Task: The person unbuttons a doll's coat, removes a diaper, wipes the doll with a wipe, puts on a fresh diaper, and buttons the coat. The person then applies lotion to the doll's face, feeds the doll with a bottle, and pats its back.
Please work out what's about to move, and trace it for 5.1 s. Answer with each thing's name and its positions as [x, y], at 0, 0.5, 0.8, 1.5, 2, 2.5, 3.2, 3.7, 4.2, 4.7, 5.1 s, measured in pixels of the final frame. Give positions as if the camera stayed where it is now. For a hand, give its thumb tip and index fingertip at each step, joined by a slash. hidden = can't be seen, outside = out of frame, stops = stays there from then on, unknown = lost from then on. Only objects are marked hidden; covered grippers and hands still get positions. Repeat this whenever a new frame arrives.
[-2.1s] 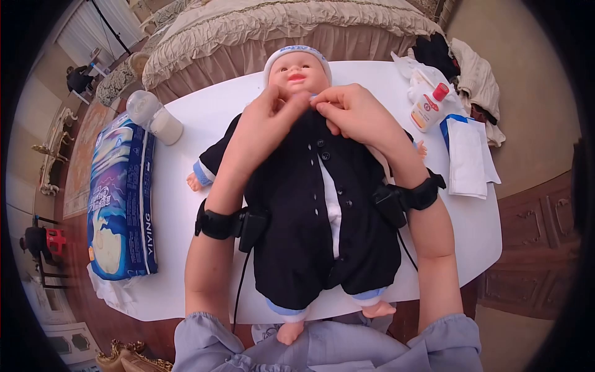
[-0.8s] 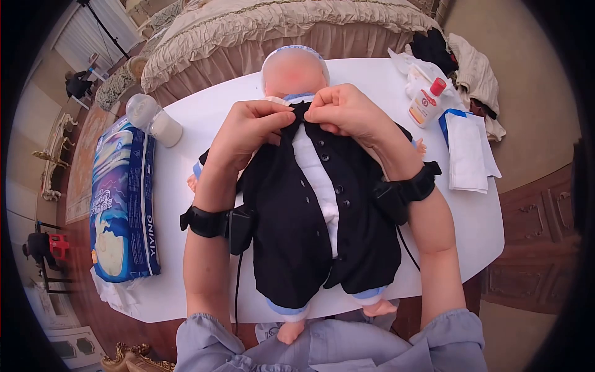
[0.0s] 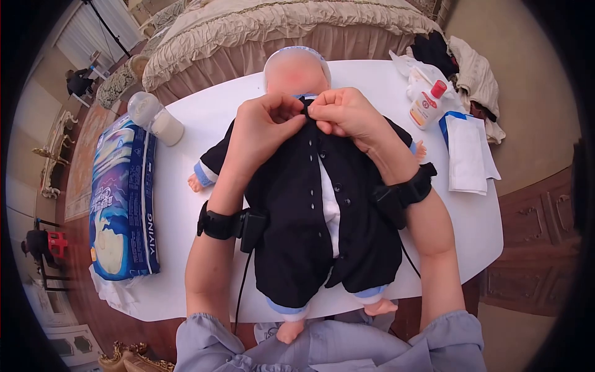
black doll coat with cream lapels: [320, 189] [320, 190] [321, 191] [321, 196] [321, 195] [322, 196] stops
left hand: [301, 118]/[299, 111] [297, 114]/[294, 111] [318, 132]/[295, 136] [294, 146]/[286, 150] [290, 135]/[292, 133] [295, 136]/[298, 135] [301, 145]/[298, 130] [303, 138]/[294, 141] [320, 170]/[294, 168] [308, 170]/[292, 163] [302, 158]/[298, 156]
right hand: [306, 109]/[311, 116] [306, 109]/[307, 116] [328, 110]/[329, 121] [323, 151]/[330, 148] [311, 145]/[317, 149] [310, 138]/[318, 142] [305, 138]/[307, 145] [313, 134]/[312, 142] [327, 159]/[332, 158] [313, 158]/[322, 157] [319, 159]/[325, 158]

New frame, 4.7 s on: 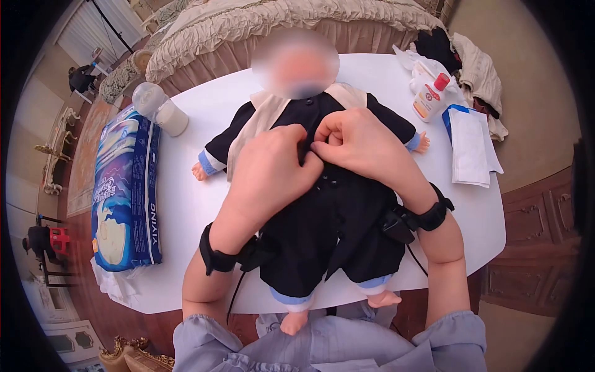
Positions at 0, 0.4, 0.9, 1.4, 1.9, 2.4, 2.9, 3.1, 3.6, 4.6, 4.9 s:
left hand: [313, 156]/[297, 149] [307, 144]/[303, 142] [305, 146]/[304, 141] [304, 138]/[305, 137] [304, 135]/[306, 129] [309, 135]/[305, 130] [341, 178]/[310, 172] [306, 173]/[303, 171] [302, 188]/[300, 187] [309, 174]/[310, 170] [310, 173]/[310, 162]
right hand: [318, 144]/[327, 144] [325, 145]/[331, 144] [321, 143]/[330, 148] [314, 139]/[326, 143] [315, 128]/[323, 138] [316, 129]/[317, 138] [341, 155]/[341, 155] [339, 161]/[341, 153] [336, 180]/[346, 178] [328, 170]/[334, 174] [324, 165]/[329, 173]

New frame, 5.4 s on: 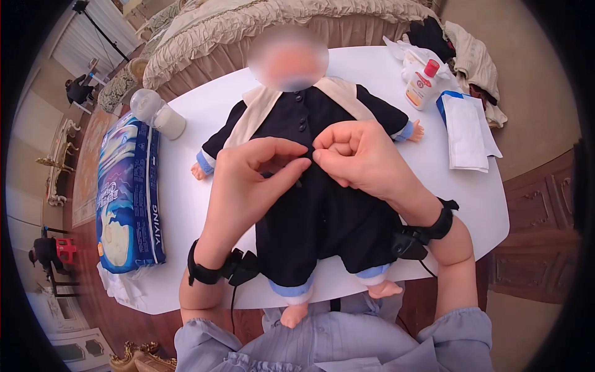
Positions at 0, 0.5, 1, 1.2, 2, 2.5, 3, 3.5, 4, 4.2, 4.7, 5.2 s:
black doll coat with cream lapels: [315, 178] [318, 180] [318, 196] [319, 196] [317, 190] [316, 192] [315, 190] [317, 190] [317, 189] stops
left hand: [303, 164]/[299, 152] [315, 275]/[304, 240] [267, 291]/[264, 284] [289, 294]/[279, 281] [321, 216]/[307, 200] [305, 201]/[304, 195] [303, 198]/[301, 197] [308, 195]/[308, 192] [311, 198]/[309, 196] [311, 196]/[309, 193] [316, 198]/[309, 186] [310, 195]/[306, 184]
right hand: [316, 155]/[312, 158] [368, 259]/[369, 237] [391, 285]/[393, 275] [383, 273]/[388, 265] [329, 197]/[336, 193] [327, 197]/[336, 196] [324, 195]/[332, 196] [326, 197]/[333, 198] [325, 192]/[332, 193] [325, 192]/[332, 193] [325, 191]/[328, 194] [327, 187]/[327, 192]

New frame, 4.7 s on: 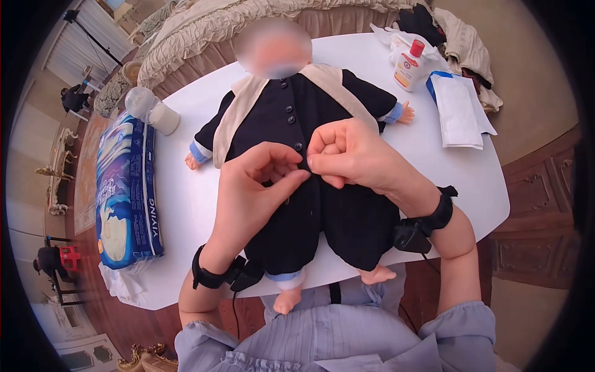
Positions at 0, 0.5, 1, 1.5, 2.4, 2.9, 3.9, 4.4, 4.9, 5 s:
black doll coat with cream lapels: [305, 162] [304, 161] [305, 170] [306, 168] [305, 176] [304, 174] [303, 173] [298, 173] [284, 178] [282, 178]
left hand: [302, 175]/[294, 163] [296, 171]/[292, 161] [325, 228]/[306, 216] [286, 213]/[282, 206] [294, 228]/[296, 219] [296, 231]/[301, 214] [301, 222]/[297, 208] [295, 218]/[293, 209] stops
right hand: [310, 166]/[313, 169] [312, 162]/[313, 168] [334, 215]/[340, 210] [326, 209]/[334, 203] [326, 212]/[333, 205] [315, 213]/[325, 216] [312, 215]/[314, 214] [313, 213]/[315, 212] [313, 212]/[313, 211] [314, 210]/[312, 208]

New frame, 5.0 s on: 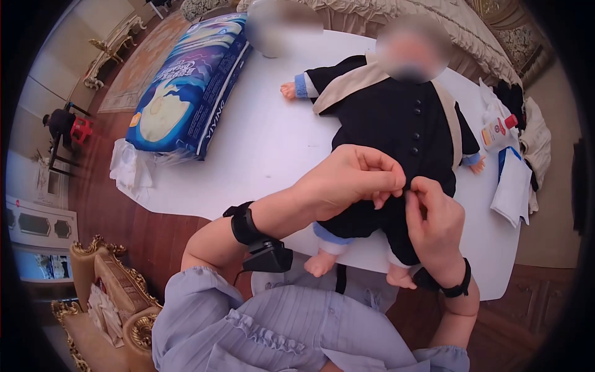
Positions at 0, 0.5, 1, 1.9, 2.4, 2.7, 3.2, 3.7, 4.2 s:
black doll coat with cream lapels: [407, 151] [402, 156] [402, 155] [397, 174] [406, 168] [407, 168] [408, 171] [397, 162] [403, 156]
left hand: [402, 188]/[402, 184] [386, 211]/[385, 196] [357, 194]/[373, 191] [387, 215]/[390, 204] [381, 205]/[382, 201] [383, 211]/[386, 202] [383, 211]/[386, 204] [376, 235]/[392, 212] [378, 178]/[374, 189]
right hand: [411, 191]/[412, 189] [403, 209]/[404, 205] [397, 208]/[402, 200] [399, 211]/[403, 214] [401, 207]/[405, 213] [400, 208]/[403, 216] [400, 212]/[401, 218] [403, 207]/[400, 206] [423, 208]/[422, 204]

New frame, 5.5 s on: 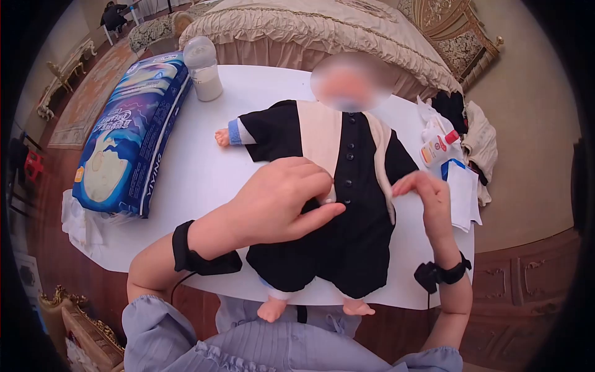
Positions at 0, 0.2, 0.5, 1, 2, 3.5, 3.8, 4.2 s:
black doll coat with cream lapels: [342, 196] [341, 195] [348, 190] [346, 187] stops
white lotion bottle with red cap: [437, 148] [437, 148] [437, 148] [437, 148] [435, 147] [362, 197] [367, 180] [376, 183]
left hand: [327, 201]/[318, 195] [335, 181]/[324, 181] [343, 186]/[327, 184] [344, 188]/[326, 186] [357, 249]/[380, 215] [281, 126]/[329, 143] [302, 153]/[337, 156] [333, 174]/[336, 133]
right hand: [405, 178]/[395, 181] [381, 155]/[387, 143] [377, 147]/[380, 142] [371, 172]/[377, 173] [423, 146]/[433, 145] [350, 226]/[362, 187] [391, 190]/[389, 170] [383, 197]/[394, 173]

